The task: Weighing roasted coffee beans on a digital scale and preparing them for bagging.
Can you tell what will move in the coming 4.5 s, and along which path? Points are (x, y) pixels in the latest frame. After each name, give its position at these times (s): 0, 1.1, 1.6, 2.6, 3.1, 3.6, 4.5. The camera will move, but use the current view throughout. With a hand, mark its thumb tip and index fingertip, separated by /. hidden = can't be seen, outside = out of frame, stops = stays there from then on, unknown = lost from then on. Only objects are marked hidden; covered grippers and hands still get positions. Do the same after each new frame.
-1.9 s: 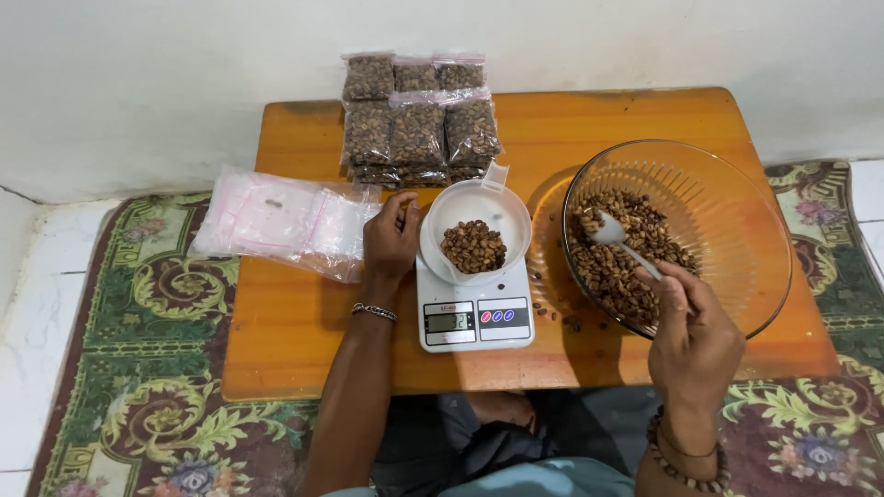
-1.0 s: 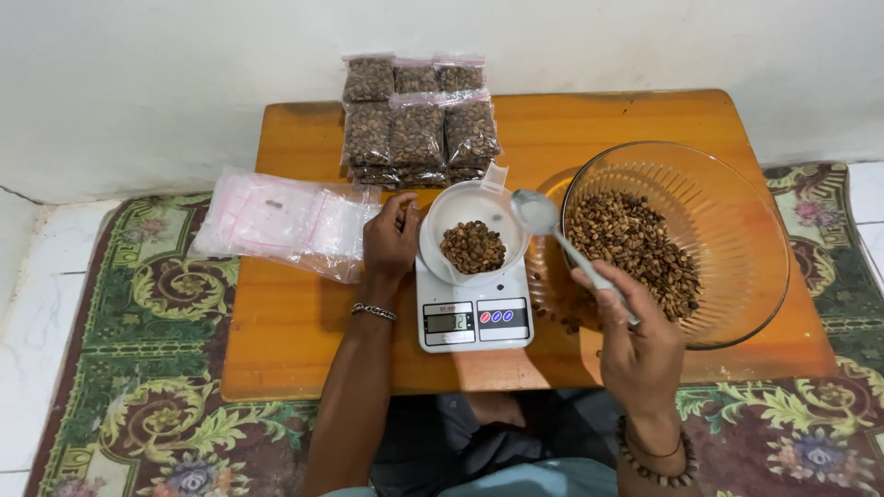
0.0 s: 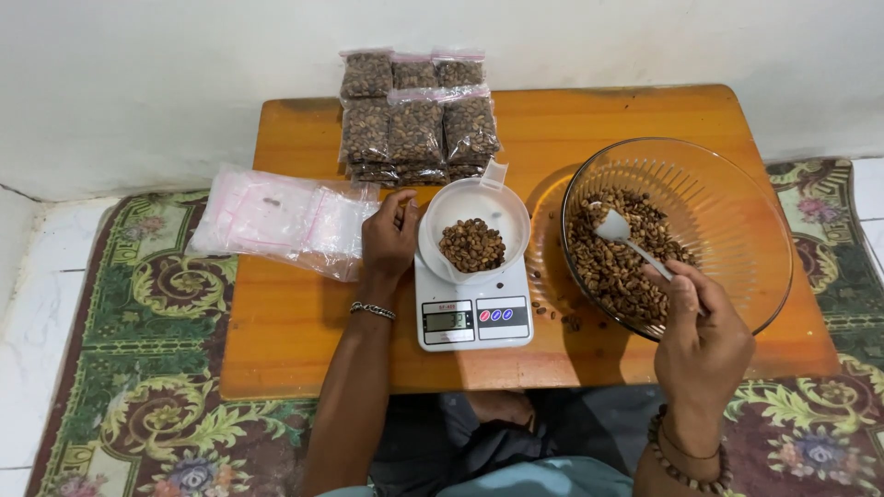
metal spoon: (637, 248) (638, 247) (622, 254) (545, 254) (648, 244) (629, 257) (549, 253)
right hand: (680, 277)/(673, 266) (653, 272)/(658, 258) (660, 277)/(659, 264) (578, 304)/(579, 271) (664, 274)/(667, 257) (663, 284)/(665, 272) (580, 308)/(587, 276)

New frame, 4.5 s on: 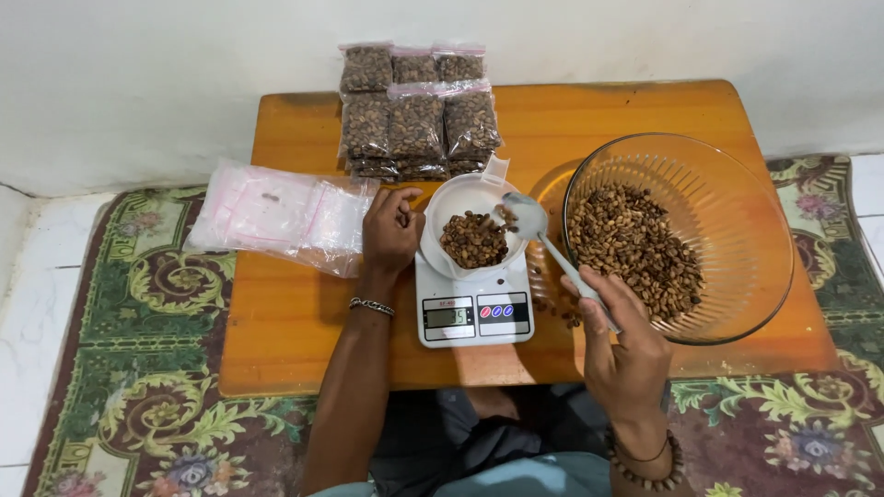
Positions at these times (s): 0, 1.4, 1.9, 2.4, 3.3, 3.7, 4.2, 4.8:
metal spoon: (551, 248) (641, 246) (549, 250) (644, 251) (626, 252) (638, 249) (628, 249) (620, 247)
left hand: (409, 214)/(418, 192) (416, 215)/(424, 202) (414, 211)/(419, 197) (399, 208)/(407, 209) (395, 205)/(399, 230) (396, 205)/(400, 229) (392, 197)/(397, 208) (359, 245)/(370, 243)
right hand: (582, 304)/(589, 271) (680, 284)/(680, 269) (589, 304)/(593, 277) (665, 278)/(669, 263) (661, 278)/(662, 269) (665, 278)/(669, 263) (650, 280)/(654, 263) (635, 277)/(643, 263)

